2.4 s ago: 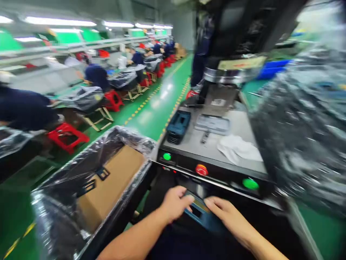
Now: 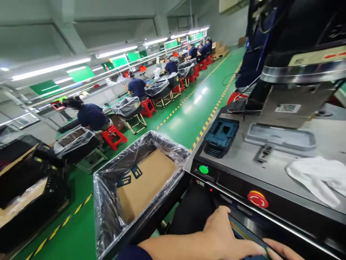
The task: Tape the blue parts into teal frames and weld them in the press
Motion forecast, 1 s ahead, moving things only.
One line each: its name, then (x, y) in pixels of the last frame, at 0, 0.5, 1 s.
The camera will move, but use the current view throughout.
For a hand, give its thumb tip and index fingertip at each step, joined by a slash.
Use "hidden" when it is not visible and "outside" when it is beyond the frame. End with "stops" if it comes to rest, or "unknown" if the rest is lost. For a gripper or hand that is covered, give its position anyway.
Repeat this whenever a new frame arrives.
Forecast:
teal plastic frame with yellow tape strip: (253, 243) (239, 226) (246, 240)
left hand: (262, 253)/(231, 212) (249, 230)/(231, 212) (226, 204)/(223, 206)

